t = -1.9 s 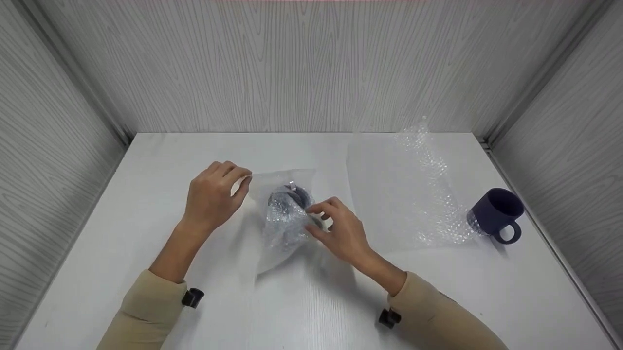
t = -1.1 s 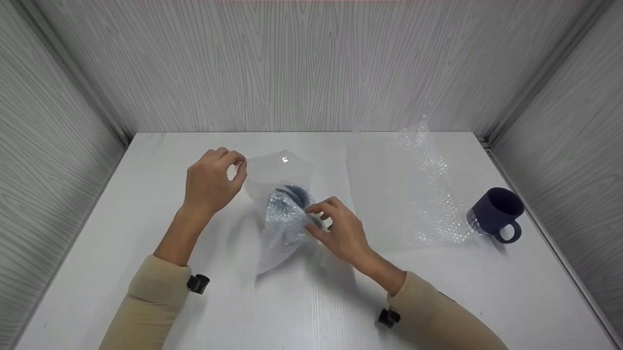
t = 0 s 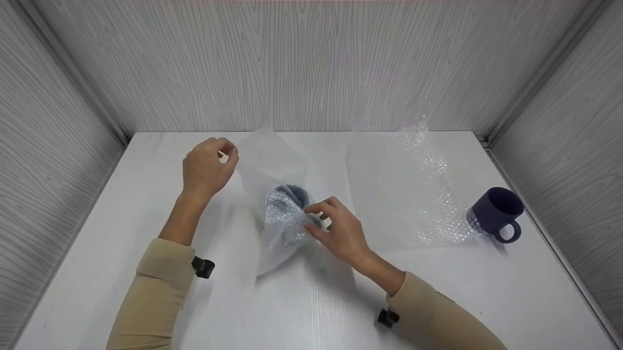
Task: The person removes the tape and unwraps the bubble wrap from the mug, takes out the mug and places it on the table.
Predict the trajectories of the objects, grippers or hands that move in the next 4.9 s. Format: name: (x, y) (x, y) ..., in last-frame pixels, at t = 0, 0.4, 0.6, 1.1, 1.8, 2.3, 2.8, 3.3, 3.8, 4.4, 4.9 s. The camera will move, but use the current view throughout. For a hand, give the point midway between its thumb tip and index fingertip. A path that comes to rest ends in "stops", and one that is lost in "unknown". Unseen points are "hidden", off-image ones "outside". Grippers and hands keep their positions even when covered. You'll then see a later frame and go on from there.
left hand: (229, 146) (226, 146) (228, 145) (231, 160) (255, 193) (263, 205) (264, 208) stops
right hand: (301, 215) (302, 215) (302, 215) (302, 216) (301, 215) (301, 215) (301, 217) (302, 220) (305, 229) (312, 244) (317, 258)

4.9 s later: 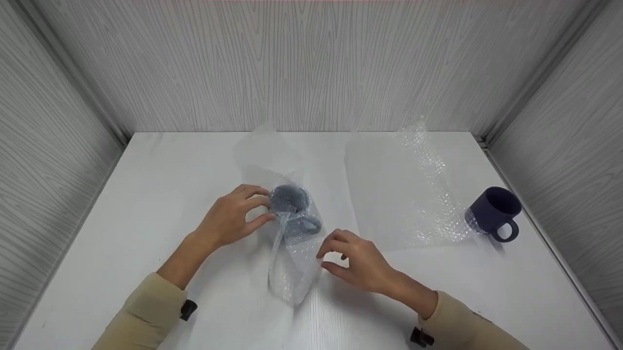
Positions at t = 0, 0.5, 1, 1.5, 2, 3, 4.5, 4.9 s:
left hand: (268, 208) (268, 208) (268, 209) (268, 209) (268, 208) (268, 209) (285, 212) (279, 212)
right hand: (316, 257) (317, 265) (316, 268) (319, 251) (311, 232) (302, 216) stops

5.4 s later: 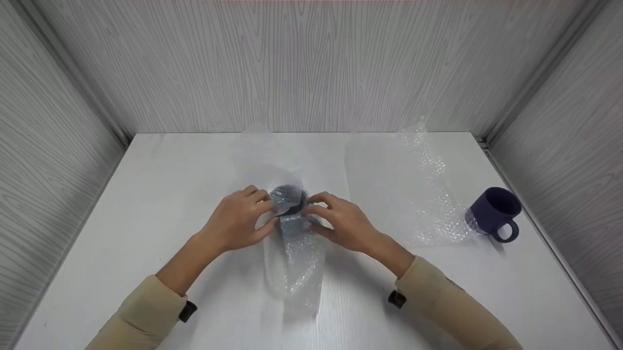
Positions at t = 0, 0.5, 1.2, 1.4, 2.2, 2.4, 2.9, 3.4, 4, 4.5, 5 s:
clear bubble wrap sheet: (283, 221) (280, 221) (276, 222) (275, 222) (272, 224) (272, 223) (270, 224) (269, 225) (267, 227) stops
left hand: (271, 211) (259, 209) (241, 212) (234, 211) (224, 207) (224, 204) (222, 210) (218, 220) (220, 237) (216, 242) (216, 245)

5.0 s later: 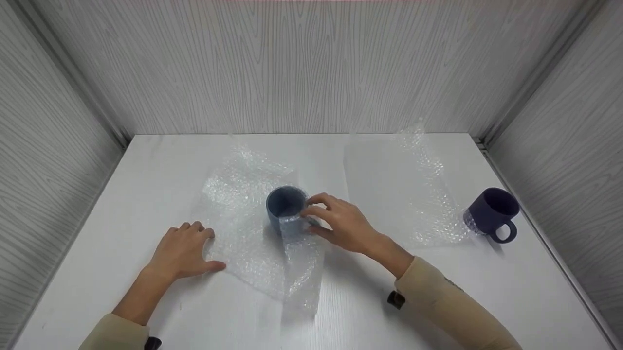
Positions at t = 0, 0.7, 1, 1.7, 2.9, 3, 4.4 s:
left hand: (215, 246) (215, 239) (226, 231) (264, 215) (273, 215) stops
right hand: (300, 218) (301, 218) (300, 217) (301, 218) (299, 217) (299, 217) (282, 218)

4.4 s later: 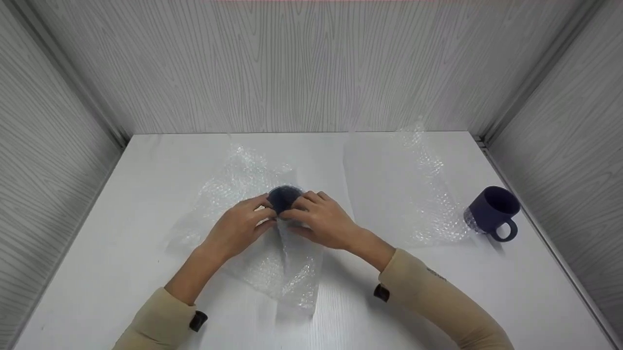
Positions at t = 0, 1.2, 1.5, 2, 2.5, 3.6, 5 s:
right hand: (282, 218) (286, 212) (290, 214) (296, 214) (298, 213) (312, 217) (335, 221)

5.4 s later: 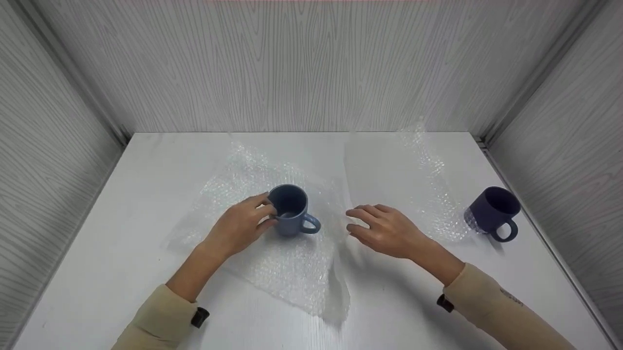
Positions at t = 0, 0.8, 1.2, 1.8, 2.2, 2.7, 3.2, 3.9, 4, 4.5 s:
right hand: (346, 223) (357, 235) (360, 240) (367, 244) (367, 247) (354, 241) (329, 230) (301, 213) (298, 210) (283, 204)

